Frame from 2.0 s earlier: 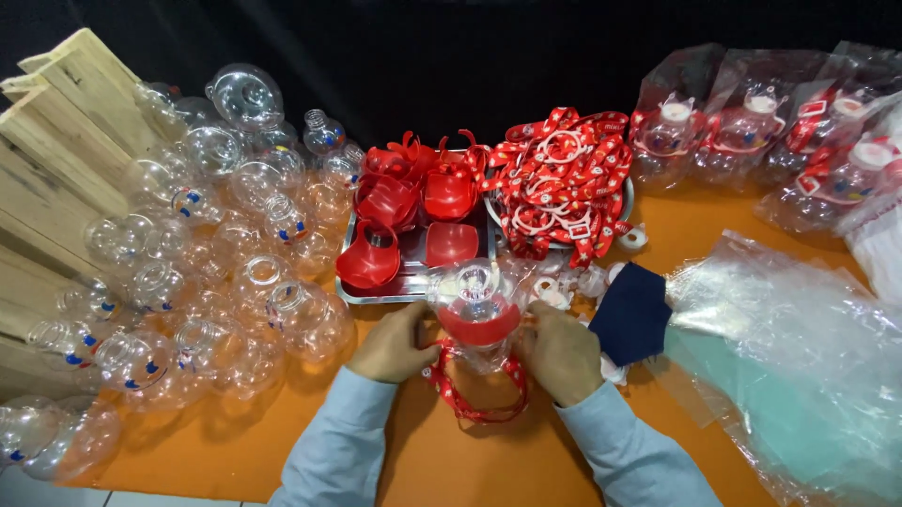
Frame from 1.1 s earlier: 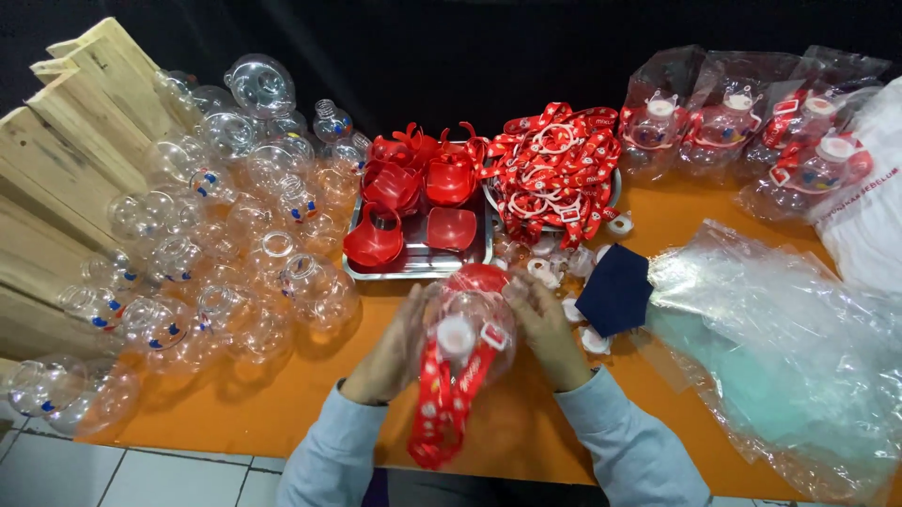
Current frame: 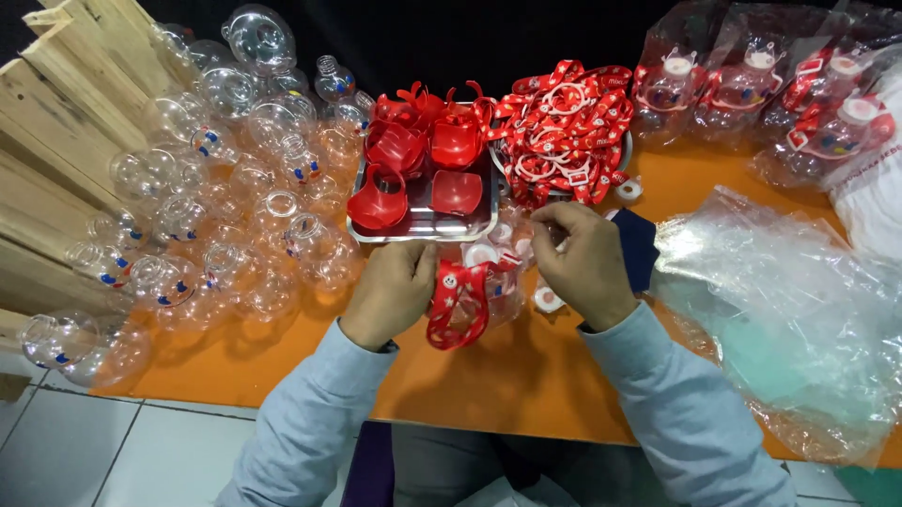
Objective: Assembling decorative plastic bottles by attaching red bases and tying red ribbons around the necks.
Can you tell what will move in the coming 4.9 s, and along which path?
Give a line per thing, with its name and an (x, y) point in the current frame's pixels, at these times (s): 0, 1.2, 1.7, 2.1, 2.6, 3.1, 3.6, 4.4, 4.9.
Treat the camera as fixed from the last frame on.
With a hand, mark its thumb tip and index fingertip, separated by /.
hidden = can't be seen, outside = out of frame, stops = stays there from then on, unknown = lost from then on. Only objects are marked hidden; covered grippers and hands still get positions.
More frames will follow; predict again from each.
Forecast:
left hand: (427, 249)/(440, 270) (433, 227)/(455, 204) (477, 246)/(472, 203) (502, 218)/(492, 179) (466, 210)/(490, 177) (456, 191)/(474, 163) (463, 162)/(446, 173) (467, 205)/(471, 197) (473, 192)/(464, 188)
right hand: (535, 227)/(530, 220) (491, 234)/(479, 219) (517, 172)/(511, 146) (505, 159)/(493, 153) (526, 169)/(512, 166) (536, 159)/(520, 144) (498, 168)/(497, 156) (512, 153)/(493, 146) (507, 152)/(502, 119)

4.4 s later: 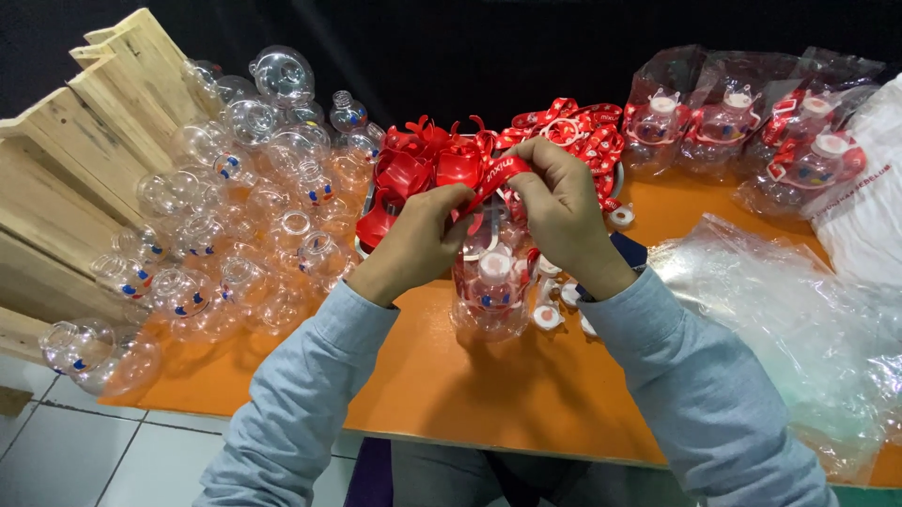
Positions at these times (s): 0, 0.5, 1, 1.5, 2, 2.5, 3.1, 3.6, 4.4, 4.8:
clear bottle with red base and ribbon in a plastic bag: (493, 292) (490, 292) (490, 291) (490, 291) (496, 286) (485, 286) (497, 288) (514, 283) (502, 289) (506, 292)
left hand: (471, 222)/(475, 214) (477, 208)/(469, 205) (474, 169)/(485, 138) (484, 171)/(500, 139) (497, 210)/(497, 173) (487, 244)/(497, 226) (504, 265)/(506, 244) (508, 259)/(507, 255) (494, 251)/(489, 260) (500, 260)/(502, 257)
right hand: (512, 173)/(495, 167) (508, 172)/(504, 144) (489, 182)/(484, 163) (488, 174)/(472, 180) (493, 194)/(483, 191) (519, 201)/(505, 197) (545, 220)/(542, 194) (525, 204)/(529, 167) (508, 246)/(492, 224) (516, 251)/(506, 235)

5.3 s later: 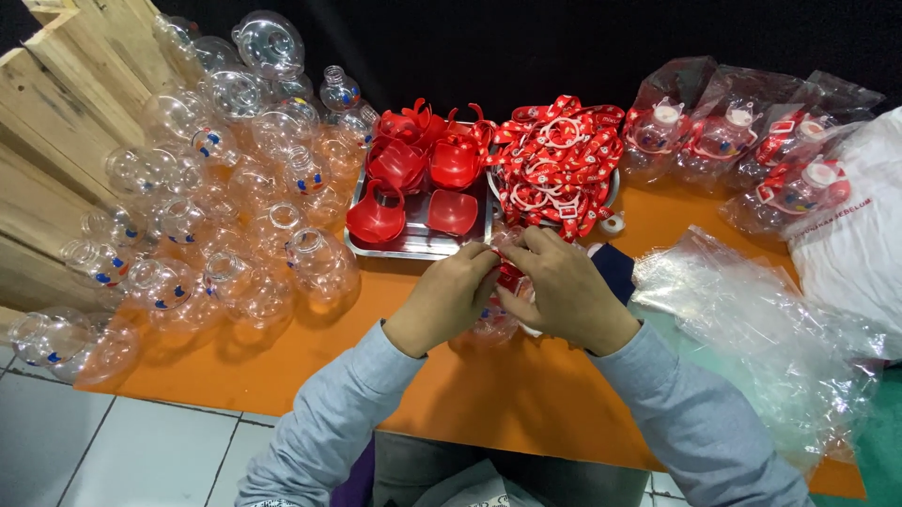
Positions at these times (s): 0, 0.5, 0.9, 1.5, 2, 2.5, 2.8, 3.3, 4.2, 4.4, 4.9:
left hand: (494, 276)/(495, 270) (487, 265)/(499, 239) (484, 267)/(487, 258) (477, 261)/(484, 252) (482, 269)/(491, 255) (488, 266)/(491, 256) (488, 268)/(497, 252) (484, 267)/(492, 251) (477, 269)/(492, 250) (475, 268)/(496, 254) (467, 262)/(472, 252)
right hand: (492, 290)/(501, 253) (508, 266)/(503, 249) (500, 269)/(501, 250) (486, 277)/(491, 252) (498, 263)/(496, 251) (488, 277)/(490, 245) (507, 271)/(503, 250) (515, 263)/(505, 247) (521, 269)/(507, 252) (526, 267)/(510, 250) (514, 256)/(508, 243)

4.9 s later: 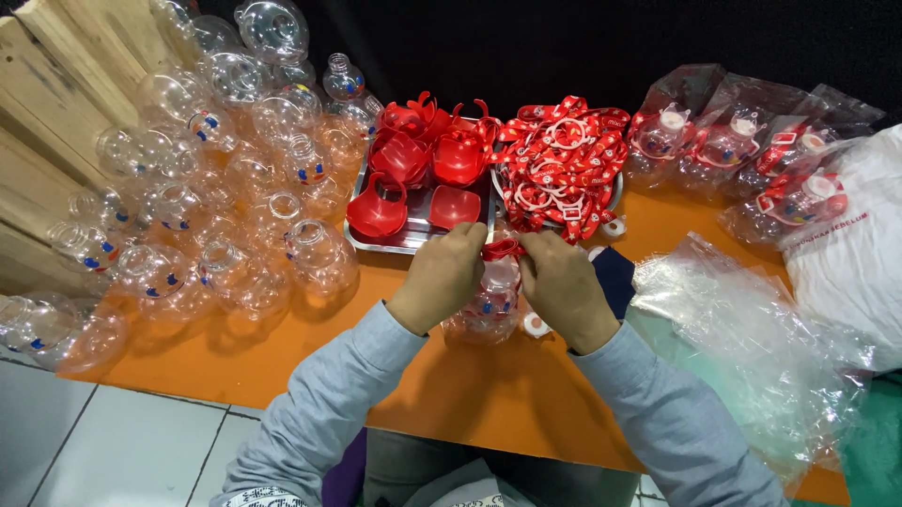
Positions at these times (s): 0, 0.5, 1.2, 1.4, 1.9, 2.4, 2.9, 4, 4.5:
left hand: (472, 259)/(478, 249) (472, 261)/(481, 245) (474, 266)/(479, 247) (476, 267)/(476, 257) (470, 259)/(471, 253) (468, 264)/(480, 260) (466, 264)/(470, 259) (455, 274)/(455, 269) (443, 274)/(447, 269)
right hand: (520, 254)/(515, 241) (524, 264)/(510, 237) (510, 250)/(505, 247) (514, 252)/(510, 248) (513, 243)/(507, 238) (518, 265)/(507, 248) (513, 264)/(512, 262) (514, 285)/(504, 280) (527, 282)/(516, 274)

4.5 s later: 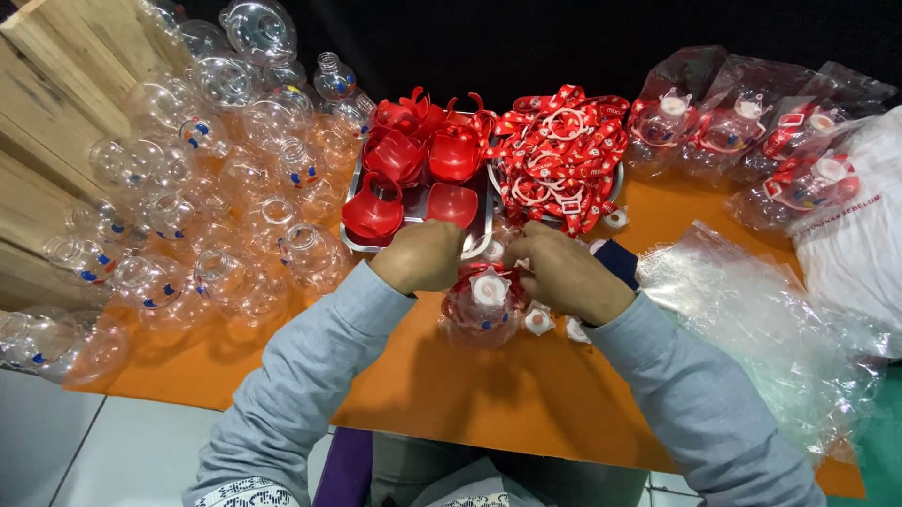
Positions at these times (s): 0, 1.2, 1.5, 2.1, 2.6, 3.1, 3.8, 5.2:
left hand: (438, 273)/(443, 268) (443, 260)/(458, 248) (499, 307)/(491, 271) (495, 302)/(488, 268) (479, 256)/(478, 228) (455, 256)/(476, 254) (458, 271)/(457, 262) (487, 309)/(484, 251)
right hand: (523, 278)/(512, 270) (524, 292)/(524, 276) (532, 293)/(535, 290) (535, 261)/(536, 245) (479, 317)/(494, 290) (485, 311)/(493, 286) (519, 254)/(522, 233) (514, 251)/(507, 244)

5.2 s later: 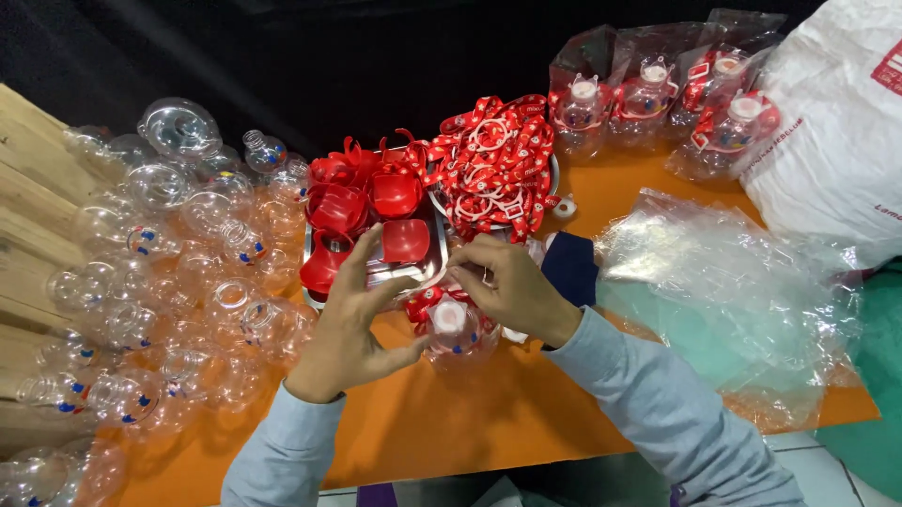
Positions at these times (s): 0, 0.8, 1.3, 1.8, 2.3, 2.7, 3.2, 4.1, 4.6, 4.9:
clear bottle with red base and ribbon in a plastic bag: (454, 324) (454, 321) (567, 197) (660, 138) (662, 135) (622, 145) stops
left hand: (433, 340)/(416, 286) (452, 349)/(433, 302) (570, 228)/(530, 163) (659, 167)/(623, 108) (657, 170)/(620, 105) (601, 195)/(590, 143) (381, 319)/(370, 302) (285, 354)/(230, 342) (304, 356)/(249, 342) (294, 347)/(286, 351)
right hand: (452, 275)/(445, 269) (470, 337)/(461, 287) (598, 215)/(620, 181) (665, 161)/(669, 161) (662, 170)/(684, 152) (633, 186)/(654, 168) (432, 272)/(425, 250) (233, 325)/(243, 265) (200, 331)/(196, 273) (188, 330)/(175, 261)

